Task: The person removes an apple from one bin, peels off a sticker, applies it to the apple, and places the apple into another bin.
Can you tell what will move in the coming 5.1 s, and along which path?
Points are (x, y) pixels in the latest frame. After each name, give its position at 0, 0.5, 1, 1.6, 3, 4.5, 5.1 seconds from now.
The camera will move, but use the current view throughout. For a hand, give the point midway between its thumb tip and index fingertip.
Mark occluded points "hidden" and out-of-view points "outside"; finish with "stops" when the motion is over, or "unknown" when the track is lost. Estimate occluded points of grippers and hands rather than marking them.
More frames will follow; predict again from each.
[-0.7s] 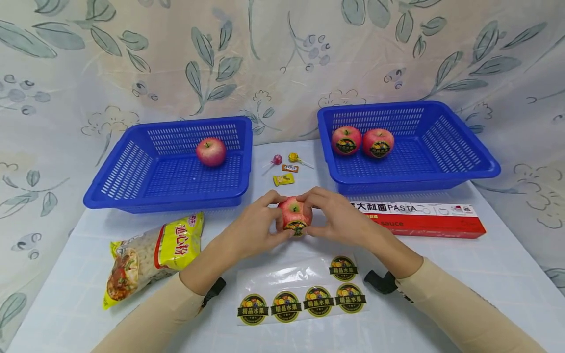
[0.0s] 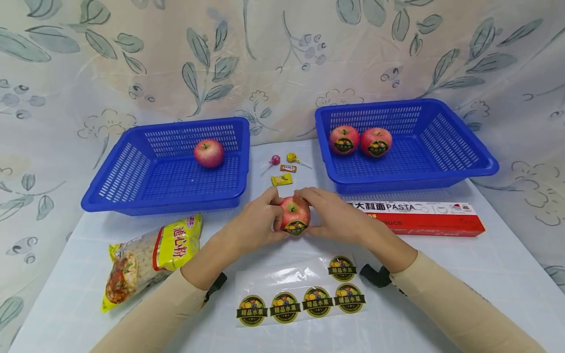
red apple: (294, 215) (295, 218) (329, 212) (382, 137) (409, 141) stops
red apple: (208, 153) (208, 153) (208, 153) (208, 153) (208, 153) (209, 154) (218, 147)
round black and gold sticker: (295, 227) (294, 231) (333, 228) (387, 151) (411, 149) stops
left hand: (283, 235) (281, 232) (296, 203) (335, 172) (331, 166) (211, 150) (222, 143)
right hand: (299, 217) (299, 219) (334, 213) (387, 137) (415, 140) (306, 175) (307, 205)

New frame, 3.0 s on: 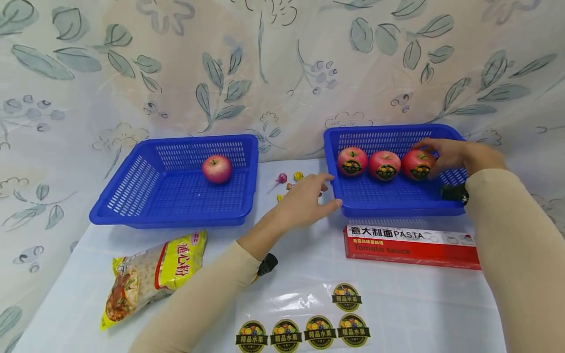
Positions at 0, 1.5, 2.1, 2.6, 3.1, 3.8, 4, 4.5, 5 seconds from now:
red apple: (216, 169) (217, 169) (227, 163) (272, 183) (297, 231) (304, 240) stops
left hand: (339, 188) (220, 165) (231, 159) (271, 185) (301, 229) (308, 238) (307, 237) (314, 272) (320, 294)
right hand: (425, 163) (313, 197) (313, 228) (320, 243) (333, 256) (336, 280) (338, 281) (347, 287) (347, 295)

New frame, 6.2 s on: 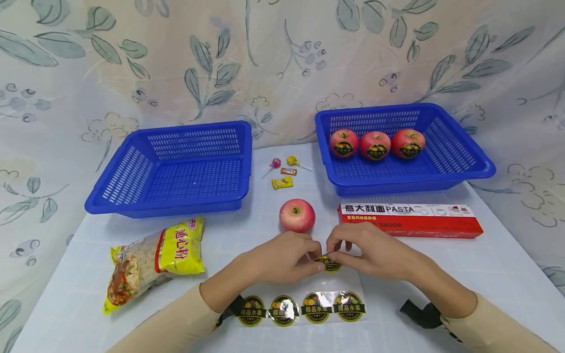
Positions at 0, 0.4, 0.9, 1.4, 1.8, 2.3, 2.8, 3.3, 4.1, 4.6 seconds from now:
red apple: (297, 217) (297, 217) (297, 217) (296, 215) (297, 214) (298, 216) (298, 216) (298, 219) (347, 204) (365, 145)
round black and gold sticker: (328, 262) (312, 248) (300, 235) (298, 232) (298, 231) (299, 230) (299, 228) (300, 230) (355, 216) (372, 156)
left hand: (322, 270) (306, 256) (290, 239) (287, 235) (292, 230) (294, 234) (290, 232) (286, 232) (316, 192) (336, 175)
right hand: (332, 259) (324, 250) (311, 232) (308, 230) (307, 226) (307, 224) (303, 219) (303, 221) (349, 205) (367, 147)

